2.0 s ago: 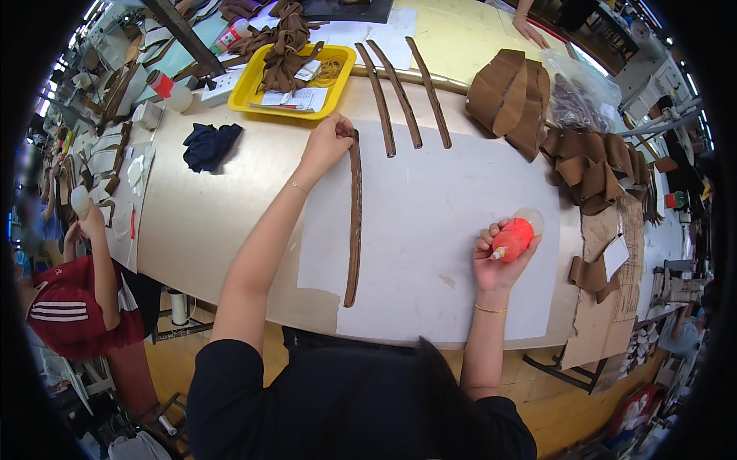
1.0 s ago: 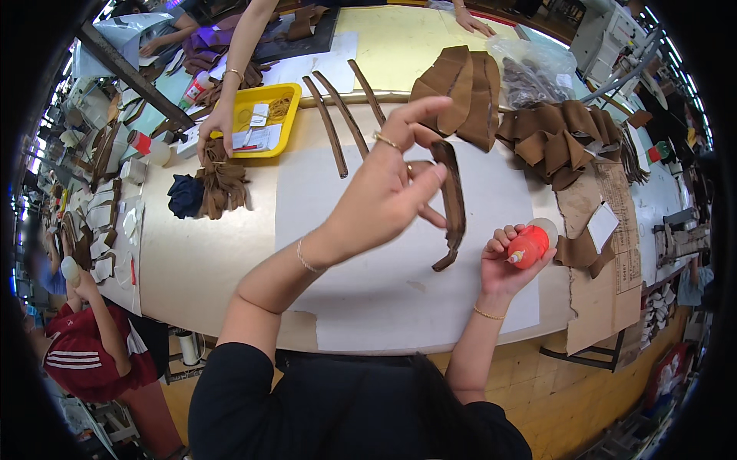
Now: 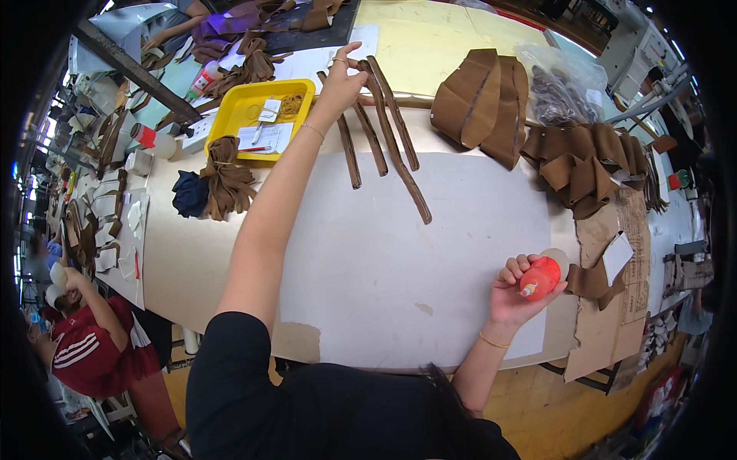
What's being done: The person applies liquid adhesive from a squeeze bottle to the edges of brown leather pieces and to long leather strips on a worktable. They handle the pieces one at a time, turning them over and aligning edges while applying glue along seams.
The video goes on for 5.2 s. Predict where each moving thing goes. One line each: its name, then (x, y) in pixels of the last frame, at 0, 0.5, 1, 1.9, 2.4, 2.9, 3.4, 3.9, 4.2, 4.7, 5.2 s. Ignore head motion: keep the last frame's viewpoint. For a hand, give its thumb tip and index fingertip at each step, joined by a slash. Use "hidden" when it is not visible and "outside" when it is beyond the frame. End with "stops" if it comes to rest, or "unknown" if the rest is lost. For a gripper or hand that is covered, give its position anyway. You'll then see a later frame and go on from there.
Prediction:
red-taped glue squeeze bottle: (542, 275) (538, 276) (532, 275) (640, 281) (640, 276) (640, 359) (596, 327) (535, 307) (526, 294) (515, 284) (485, 268)
long brown leather strip: (393, 149) (382, 121) stops
stitched brown leather loop piece: (602, 273) (602, 273) (602, 273) (602, 273) (605, 270) (628, 322) (471, 307) (370, 270) (352, 321) (346, 279) (315, 300)
left hand: (368, 75)/(360, 46) (359, 61)/(351, 37) (349, 66)/(337, 42) (272, 182)/(276, 201) (267, 204)/(276, 224) (542, 305)/(569, 232) (465, 315)/(475, 311) (307, 236)/(329, 244) (279, 314)/(333, 294) (276, 240)/(277, 224) (269, 267)/(258, 279)
right hand: (567, 282)/(537, 259) (563, 280)/(533, 257) (556, 279)/(525, 259) (656, 287)/(637, 267) (656, 286)/(639, 258) (659, 373)/(652, 339) (626, 327)/(587, 312) (564, 302)/(522, 302) (559, 283)/(513, 288) (546, 276)/(504, 279) (516, 252)/(467, 267)

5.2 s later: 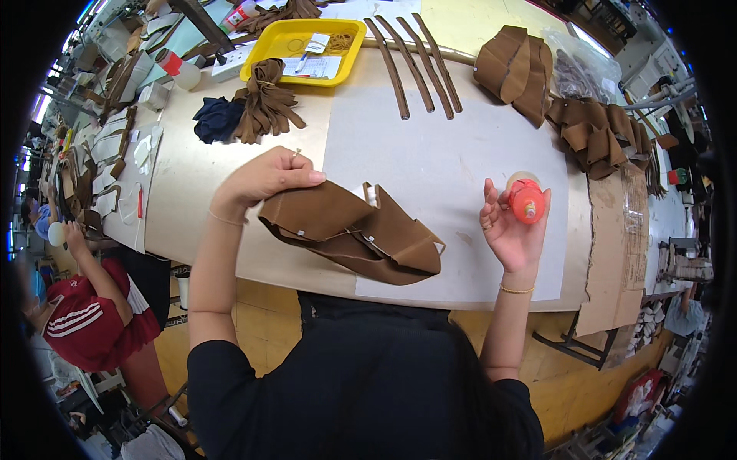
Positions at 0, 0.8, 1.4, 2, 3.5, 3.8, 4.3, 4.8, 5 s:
red-taped glue squeeze bottle: (525, 199) (515, 195) (518, 197) (512, 188) (652, 197) (608, 174) (589, 163) (576, 129) (562, 108)
stitched brown leather loop piece: (349, 230) (345, 209) (343, 206) (320, 214) (454, 202) (424, 207) (414, 211) (409, 204) (410, 206)
left hand: (322, 177)/(304, 192) (293, 146)/(281, 148) (301, 159)/(287, 167) (250, 172)/(271, 161) (490, 245)/(474, 160) (444, 229)/(432, 167) (425, 223)/(426, 177) (431, 245)/(424, 169) (435, 247)/(426, 171)
right hand: (550, 189)/(512, 194) (540, 186)/(503, 187) (540, 188)/(509, 185) (536, 178)/(500, 179) (669, 231)/(642, 158) (622, 206)/(603, 137) (606, 204)/(580, 120) (621, 173)/(566, 85) (593, 147)/(559, 66)

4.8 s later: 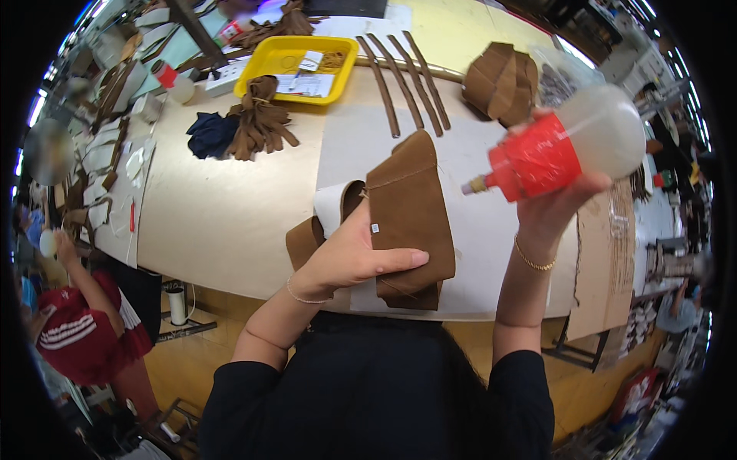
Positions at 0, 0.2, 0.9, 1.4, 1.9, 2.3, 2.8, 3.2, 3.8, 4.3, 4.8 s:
red-taped glue squeeze bottle: (561, 147) (547, 129) (540, 137) (535, 139) (536, 177) (554, 191) (544, 112) (501, 101) (509, 161) (559, 155) (538, 130)
stitched brown leather loop piece: (401, 221) (407, 222) (408, 220) (406, 220) (403, 214) (404, 218) (405, 219) (405, 223) (402, 216) (401, 209) (407, 207)
left hand: (425, 261)/(417, 188) (430, 262)/(419, 191) (433, 264)/(423, 190) (429, 268)/(420, 190) (426, 257)/(420, 188) (417, 226)/(416, 191) (418, 257)/(420, 201) (422, 270)/(423, 209) (423, 253)/(429, 206) (395, 201)/(399, 173) (411, 230)/(416, 187)
right hand: (602, 188)/(551, 105) (576, 166)/(545, 88) (556, 174)/(529, 92) (550, 177)/(522, 94) (547, 218)/(526, 129) (611, 216)/(525, 155) (593, 126)/(539, 69) (537, 86)/(502, 39) (528, 166)/(478, 135) (614, 157)/(515, 136) (597, 125)/(535, 71)

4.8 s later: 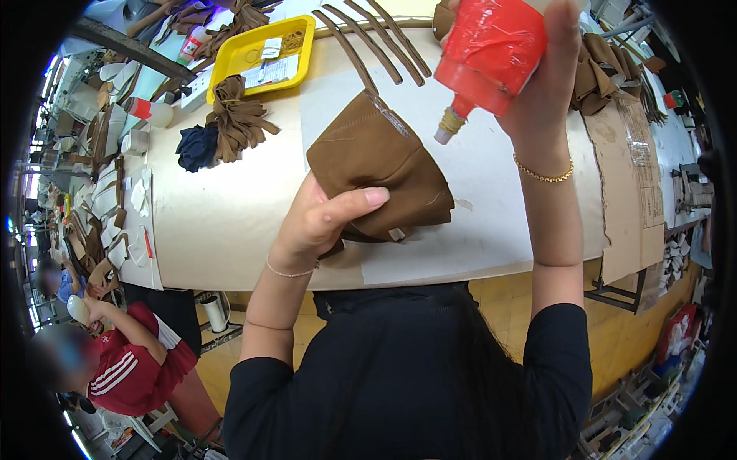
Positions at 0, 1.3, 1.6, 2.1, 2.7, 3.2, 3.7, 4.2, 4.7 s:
red-taped glue squeeze bottle: (501, 40) (478, 54) (521, 89) (593, 86) (603, 56) outside (539, 36) (556, 86) (579, 30)
stitched brown leather loop piece: (378, 167) (380, 174) (372, 164) (374, 153) (367, 121) (379, 143) (374, 139) (374, 136) (382, 121)
left hand: (383, 191)/(387, 142) (390, 198)/(390, 145) (377, 181)/(378, 134) (315, 142)/(360, 115) (400, 204)/(381, 95) (418, 232)/(403, 122) (419, 214)/(400, 117) (415, 188)/(402, 110) (433, 172)/(409, 102)
right hand: (570, 14)/outside (541, 29)/outside (592, 111)/(480, 33) (658, 102)/(544, 55) (669, 83)/(569, 16) unknown

